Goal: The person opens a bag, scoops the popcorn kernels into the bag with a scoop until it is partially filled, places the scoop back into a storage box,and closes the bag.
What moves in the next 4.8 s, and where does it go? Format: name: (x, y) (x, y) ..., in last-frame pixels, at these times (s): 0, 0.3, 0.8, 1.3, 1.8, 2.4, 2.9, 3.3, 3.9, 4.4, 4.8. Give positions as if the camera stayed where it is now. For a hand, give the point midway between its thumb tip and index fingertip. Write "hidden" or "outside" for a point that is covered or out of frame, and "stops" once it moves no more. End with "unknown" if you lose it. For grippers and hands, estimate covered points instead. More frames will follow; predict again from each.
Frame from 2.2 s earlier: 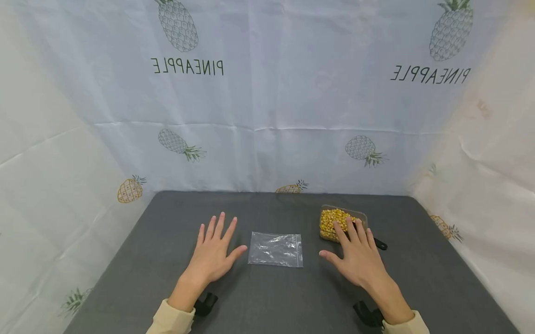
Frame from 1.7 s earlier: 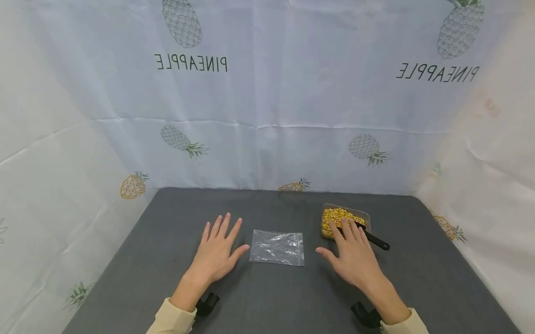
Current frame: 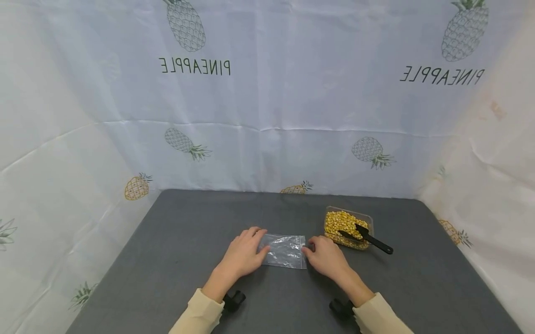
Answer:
clear plastic zip bag: (282, 251) (282, 251) (280, 251) (281, 253) (281, 252) (283, 247) (289, 240) stops
left hand: (267, 242) (270, 246) (273, 250) (275, 251) (281, 249) (290, 247) (297, 244) (296, 243) (293, 244) (297, 244) (292, 245)
right hand: (306, 251) (305, 250) (301, 251) (301, 253) (299, 249) (295, 241) (293, 235) stops

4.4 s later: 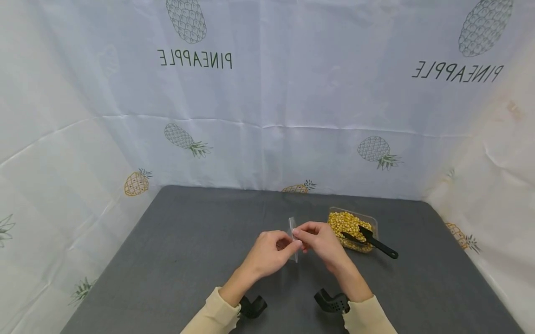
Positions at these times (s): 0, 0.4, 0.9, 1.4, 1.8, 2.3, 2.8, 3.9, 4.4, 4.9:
left hand: (299, 247) (294, 248) (288, 248) (288, 248) (289, 246) (286, 243) (282, 242) (273, 240) (284, 244) (295, 238)
right hand: (294, 236) (293, 237) (294, 242) (294, 243) (296, 242) (297, 239) (299, 240) (309, 239) (306, 240) (304, 242)

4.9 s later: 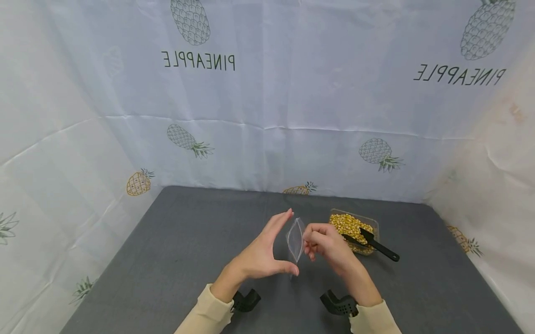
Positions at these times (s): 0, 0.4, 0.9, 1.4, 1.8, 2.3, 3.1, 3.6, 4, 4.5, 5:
clear plastic zip bag: (295, 242) (291, 246) (288, 247) stops
left hand: (296, 239) (302, 244) (303, 243) (301, 244) (301, 244) (299, 246) (296, 249) stops
right hand: (305, 243) (301, 246) (301, 247) (303, 247) (302, 248) (302, 248) (310, 250) (332, 252) (348, 252) (371, 249) (376, 249)

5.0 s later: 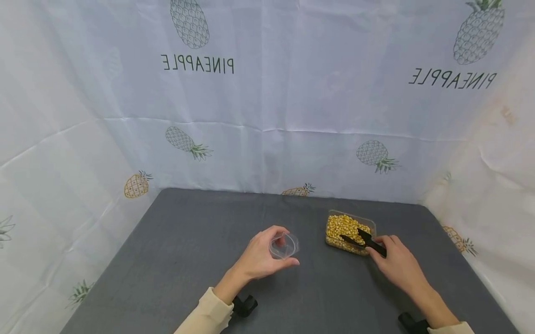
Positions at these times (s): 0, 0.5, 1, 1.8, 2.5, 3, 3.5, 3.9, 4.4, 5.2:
black plastic scoop: (364, 240) (365, 240) (367, 236) (370, 231) (372, 234) (369, 235) (356, 234) (344, 234) (331, 235) (315, 242)
right hand: (374, 250) (371, 245) (376, 243) (381, 239) (383, 241) (379, 242) (368, 240) (356, 240) (342, 240) (325, 247)

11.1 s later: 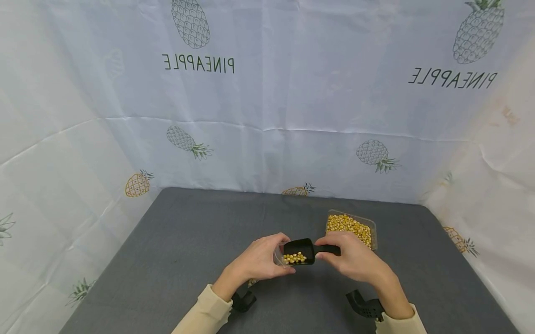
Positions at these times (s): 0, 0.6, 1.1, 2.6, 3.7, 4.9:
black plastic scoop: (310, 250) (310, 251) (310, 251) (317, 244) (349, 236) (370, 232)
left hand: (295, 262) (295, 262) (294, 261) (292, 254) stops
right hand: (316, 256) (315, 257) (315, 257) (324, 248) (358, 239) (379, 237)

